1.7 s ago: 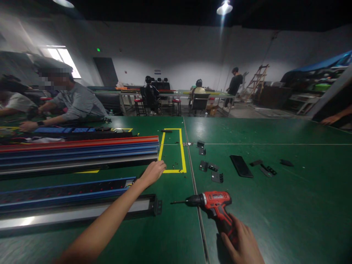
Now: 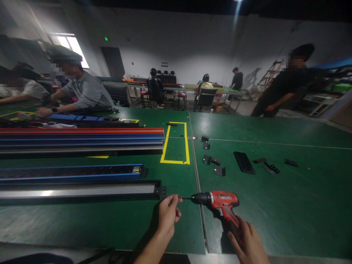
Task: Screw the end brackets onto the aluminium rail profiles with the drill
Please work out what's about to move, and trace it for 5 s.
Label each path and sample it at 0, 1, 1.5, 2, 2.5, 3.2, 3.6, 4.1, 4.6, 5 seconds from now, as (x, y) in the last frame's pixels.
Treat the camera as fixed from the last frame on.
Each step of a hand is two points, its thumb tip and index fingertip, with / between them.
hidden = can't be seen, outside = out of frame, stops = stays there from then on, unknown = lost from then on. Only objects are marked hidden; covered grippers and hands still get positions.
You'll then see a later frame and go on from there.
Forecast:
red and black cordless drill: (223, 203) (222, 202) (221, 208) (220, 207) (213, 208) (208, 206) (208, 207) (210, 207) (218, 206) (220, 208)
black and silver aluminium rail: (80, 191) (80, 191) (69, 193) (73, 192) (75, 191) (77, 190) (80, 190) (82, 188) (83, 189) (80, 190)
small black screw: (180, 198) (176, 197) (173, 193) (173, 191) (167, 194) hidden hidden hidden hidden hidden
left hand: (180, 191)/(178, 196) (173, 209)/(169, 205) (151, 181)/(156, 179) (149, 183)/(164, 183) (155, 185)/(163, 188) (155, 184)/(163, 186) (155, 184)/(164, 186) (153, 183)/(167, 183) (168, 194)/(174, 186) (169, 191)/(171, 191)
right hand: (231, 230)/(233, 218) (226, 221)/(228, 220) (222, 211)/(220, 217) (220, 206)/(220, 218) (212, 220)/(215, 224) (208, 219)/(209, 222) (207, 219)/(205, 218) (209, 220)/(208, 219) (219, 220)/(218, 219) (220, 221)/(220, 222)

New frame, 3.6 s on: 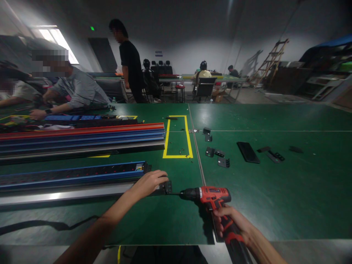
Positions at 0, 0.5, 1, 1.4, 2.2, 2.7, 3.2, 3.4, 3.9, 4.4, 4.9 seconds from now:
red and black cordless drill: (215, 200) (217, 200) (225, 199) (227, 200) (227, 201) (219, 198) (217, 197) (218, 196) (219, 195) (220, 196) (217, 194)
black and silver aluminium rail: (83, 194) (84, 193) (84, 194) (82, 194) (83, 193) (87, 192) (89, 193) stops
left hand: (160, 180)/(168, 182) (157, 179)/(172, 179) (173, 189)/(179, 181) (174, 187)/(176, 186) (157, 177)/(171, 177) (164, 182)/(169, 184) stops
right hand: (215, 212)/(212, 211) (217, 212)/(215, 211) (227, 212)/(226, 211) (228, 214)/(228, 214) (226, 213)/(229, 215) (218, 209)/(220, 209) (217, 208)/(218, 207) (217, 207)/(218, 207) (218, 207)/(218, 205) (219, 208)/(218, 205) (217, 206)/(215, 203)

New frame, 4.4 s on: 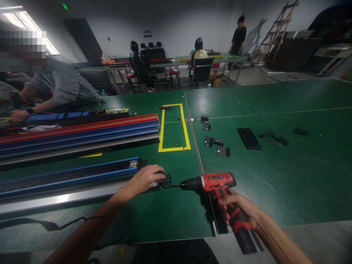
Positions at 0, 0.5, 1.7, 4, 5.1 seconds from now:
red and black cordless drill: (219, 188) (216, 187) (212, 188) (207, 182) (209, 183)
black and silver aluminium rail: (83, 195) (82, 196) (85, 196) (48, 204) (64, 198)
right hand: (219, 202)/(218, 198) (216, 200)/(215, 196) (213, 198)/(212, 199) (204, 191)/(212, 195) (206, 190)/(211, 194)

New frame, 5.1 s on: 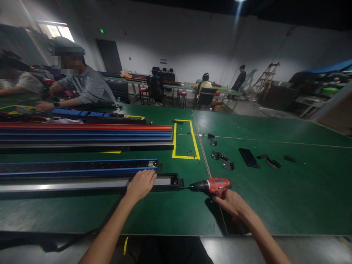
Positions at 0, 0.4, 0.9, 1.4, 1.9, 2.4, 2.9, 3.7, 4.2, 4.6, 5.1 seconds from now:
black and silver aluminium rail: (90, 185) (86, 185) (83, 186) stops

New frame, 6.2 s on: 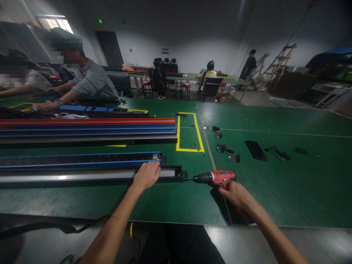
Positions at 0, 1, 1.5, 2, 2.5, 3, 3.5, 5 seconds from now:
left hand: (159, 167)/(159, 169) (159, 168)/(159, 169) (159, 167)/(159, 168) (159, 167)/(159, 168) (159, 167)/(159, 168) (159, 167)/(159, 168) (159, 167)/(159, 168) (166, 168)/(170, 163)

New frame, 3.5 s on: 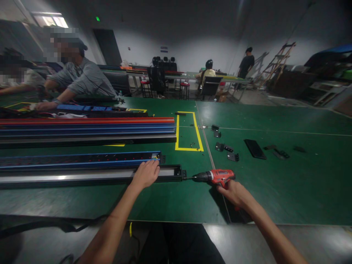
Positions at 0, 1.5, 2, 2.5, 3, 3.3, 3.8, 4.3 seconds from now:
left hand: (158, 167)/(158, 167) (165, 167)/(169, 162) (179, 169)/(185, 172) (181, 169)/(183, 173) (181, 167)/(182, 171) (181, 167)/(181, 171) (182, 167)/(182, 171) (182, 166)/(183, 166)

